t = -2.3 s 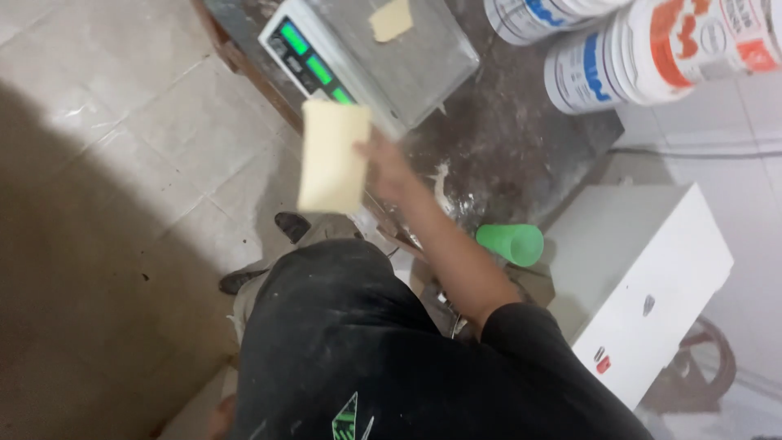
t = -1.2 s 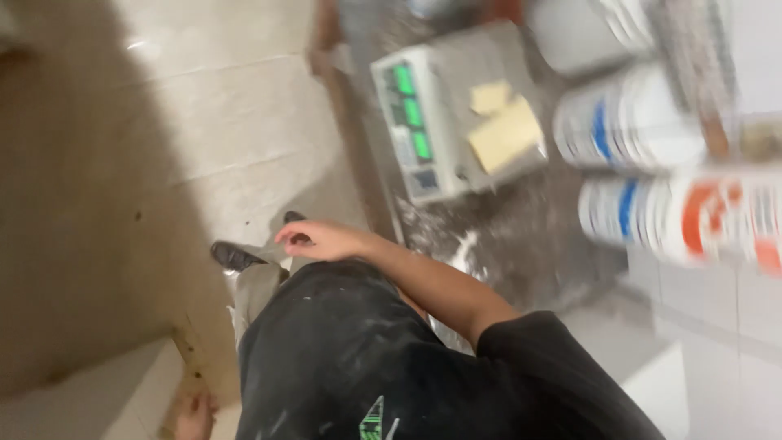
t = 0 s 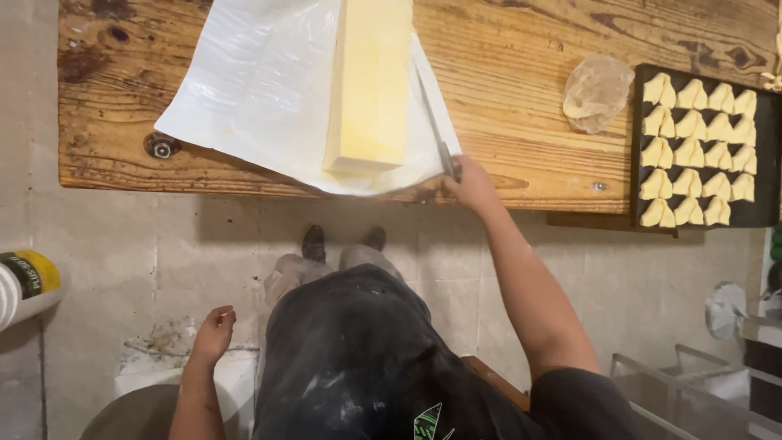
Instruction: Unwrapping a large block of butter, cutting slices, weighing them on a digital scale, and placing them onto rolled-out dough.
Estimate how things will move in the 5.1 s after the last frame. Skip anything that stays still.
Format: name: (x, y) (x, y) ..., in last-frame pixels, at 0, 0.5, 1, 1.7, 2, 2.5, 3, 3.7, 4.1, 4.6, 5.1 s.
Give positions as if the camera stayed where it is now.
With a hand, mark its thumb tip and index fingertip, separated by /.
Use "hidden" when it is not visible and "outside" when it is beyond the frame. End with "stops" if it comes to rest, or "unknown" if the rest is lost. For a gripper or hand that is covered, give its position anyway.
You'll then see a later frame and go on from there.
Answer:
square butter slice: hidden hidden hidden hidden hidden (393, 192) (391, 192) (378, 195) (377, 197) (373, 191) (365, 192)
large black-handled knife: (435, 120) (507, 93) (393, 155) (380, 159) (381, 161) (400, 178) (393, 179) (380, 173) (441, 156) (446, 144) (436, 143)
left hand: (232, 309)/(230, 307) (232, 192)/(226, 176) (309, 53)/(291, 26) (313, 91)/(297, 76) (314, 97)/(302, 90) (390, 221)/(396, 182) (368, 216)/(384, 187) (356, 213)/(375, 206) (348, 217)/(376, 214) (365, 216)/(384, 198) (349, 211)/(371, 197)
right hand: (443, 178)/(453, 158) (501, 176)/(494, 164) (446, 176)/(449, 162) (424, 181)/(439, 167) (418, 180)/(431, 168) (419, 197)/(421, 184) (425, 196)/(429, 184) (424, 189)/(424, 183) (490, 194)/(499, 178) (454, 188)/(450, 186) (444, 186)/(439, 196)

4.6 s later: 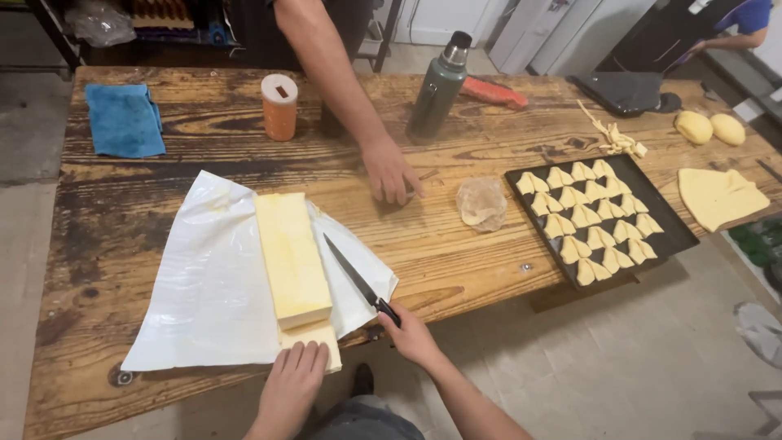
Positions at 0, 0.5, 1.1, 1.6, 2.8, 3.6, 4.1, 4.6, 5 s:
square butter slice: (312, 341) (306, 345) (279, 354) (221, 379) outside outside outside outside outside
large black-handled knife: (360, 281) (355, 282) (356, 267) (349, 278) (396, 337) hidden hidden hidden hidden
left hand: (310, 367)/(321, 344) (294, 368)/(310, 348) (276, 369)/(268, 359) (216, 389)/(210, 382) (443, 417)/(442, 408) outside outside outside outside
right hand: (380, 313)/(380, 313) (373, 315)/(374, 324) (368, 308)/(370, 305) (356, 325)/(363, 298) outside outside outside outside outside

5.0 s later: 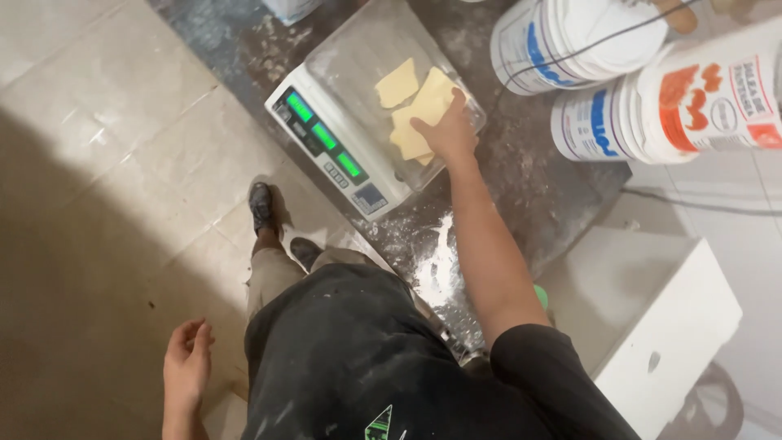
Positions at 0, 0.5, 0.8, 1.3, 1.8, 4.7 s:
long rectangular butter slice: (436, 97) (436, 97) (436, 97) (422, 125) (431, 124) outside
square butter slice: (414, 131) (394, 113) (337, 134) (233, 152) (222, 172) outside
left hand: (204, 324)/(205, 319) (336, 85)/(347, 79) (335, 57)/(369, 111) (162, 97)/(230, 106) (134, 147)/(199, 134) outside
right hand: (413, 118)/(454, 91) (392, 116)/(405, 96) (447, 77)/(469, 54) (444, 120)/(420, 81) (458, 131)/(425, 84) outside

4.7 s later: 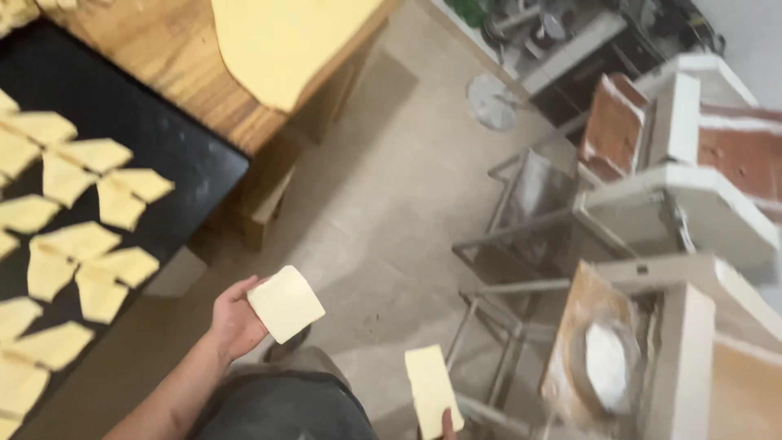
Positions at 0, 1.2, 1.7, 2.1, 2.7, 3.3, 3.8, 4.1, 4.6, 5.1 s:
long rectangular butter slice: (433, 391) (436, 63) (441, 14) (439, 20) outside outside outside (331, 8) (330, 15) (330, 15)
square butter slice: (286, 303) (306, 22) (306, 22) (306, 22) (306, 22) (306, 22) (297, 18) (297, 22) (302, 21) (297, 32)
rolled-out dough sheet: (293, 37) (307, 3) (308, 32) (307, 21) (291, 34) (288, 39) stops
left hand: (257, 281)/(285, 277) outside outside outside outside (305, 28)/(285, 19) (313, 25)/(278, 34) (307, 23)/(279, 39) (299, 35)/(275, 37) (293, 39)/(272, 39)
right hand: (454, 389)/(447, 385) (454, 50)/(442, 57) outside/(444, 6) (454, 0)/(443, 12) outside outside outside outside outside (301, 28)/(286, 9)

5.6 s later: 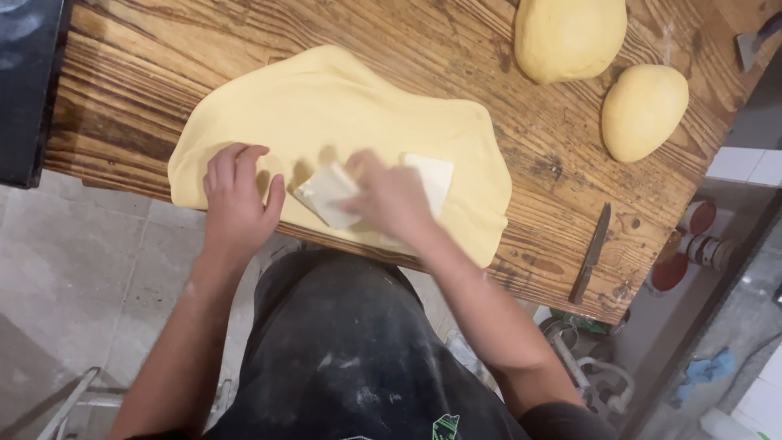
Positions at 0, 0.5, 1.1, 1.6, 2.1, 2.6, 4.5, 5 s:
square butter slice: (330, 194) (343, 159) stops
left hand: (279, 178)/(265, 149) (295, 185)/(290, 145) (225, 317)/(214, 295) (106, 390)/(86, 375) outside outside outside outside
right hand: (336, 206)/(351, 162) (451, 222)/(468, 194) (456, 234)/(476, 196) unknown

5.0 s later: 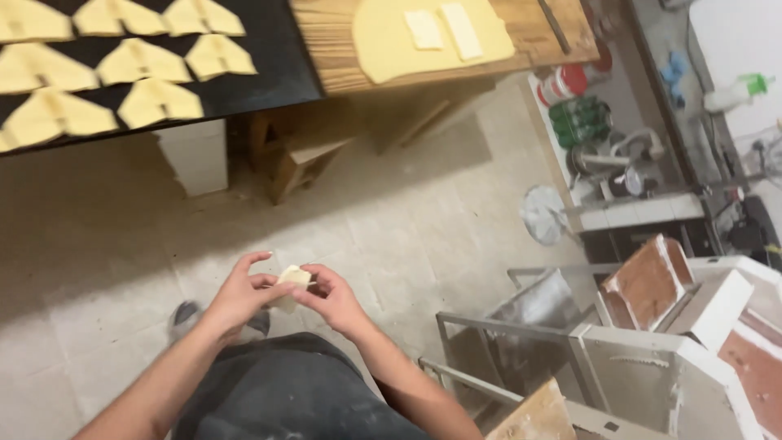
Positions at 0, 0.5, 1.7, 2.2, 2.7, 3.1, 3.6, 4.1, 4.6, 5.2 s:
small butter piece: (293, 280) (409, 214) outside stops
rolled-out dough sheet: (430, 34) (430, 34) (430, 34) outside (425, 17) (428, 3) (419, 13) stops
left hand: (292, 288)/(268, 257) (338, 155)/(338, 161) (405, 63)/(394, 41) (517, 22)/(494, 15) (475, 34)/(467, 37) (491, 25)/(484, 3) (466, 38)/(447, 36) (462, 38)/(445, 46) (395, 24)/(367, 21) outside
right hand: (292, 298)/(297, 272) (417, 204)/(420, 207) (484, 34)/(475, 26) (502, 16)/(503, 9) outside outside outside outside outside outside

